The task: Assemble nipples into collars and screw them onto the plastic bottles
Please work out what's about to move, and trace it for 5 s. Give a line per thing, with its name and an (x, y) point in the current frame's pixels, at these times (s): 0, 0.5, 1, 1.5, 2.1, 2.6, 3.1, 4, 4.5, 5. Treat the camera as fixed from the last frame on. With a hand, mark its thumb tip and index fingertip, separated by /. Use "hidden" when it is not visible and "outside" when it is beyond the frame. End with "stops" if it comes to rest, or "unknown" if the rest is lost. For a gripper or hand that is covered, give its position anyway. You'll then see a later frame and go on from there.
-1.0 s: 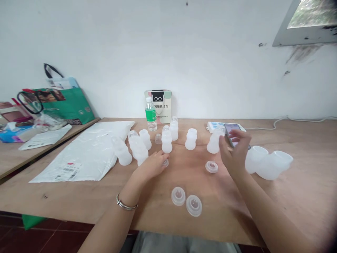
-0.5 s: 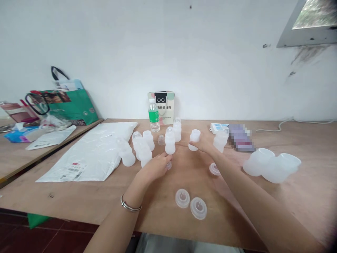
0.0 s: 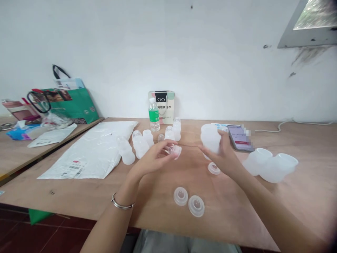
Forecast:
frosted plastic baby bottle: (211, 139) (197, 163) (196, 164) (199, 164) (203, 170) (200, 170) (200, 170) (201, 169) (207, 169) (203, 187)
clear nipple with collar: (175, 150) (178, 153) (179, 157) (180, 157) (183, 161) (182, 163) (182, 163) (186, 154) (195, 150) (185, 160)
left hand: (177, 154)/(179, 146) (183, 159)/(185, 149) (184, 154)/(183, 158) (185, 157)/(185, 154) (189, 170)/(190, 157) (183, 153)/(184, 162) (187, 163)/(184, 166) (190, 165)/(182, 137) (181, 152)/(181, 139) (195, 173)/(197, 161)
right hand: (200, 147)/(210, 134) (195, 169)/(195, 155) (196, 170)/(195, 157) (199, 170)/(197, 154) (200, 177)/(195, 163) (199, 176)/(197, 159) (201, 174)/(197, 160) (202, 173)/(197, 158) (203, 175)/(199, 159) (208, 191)/(193, 174)

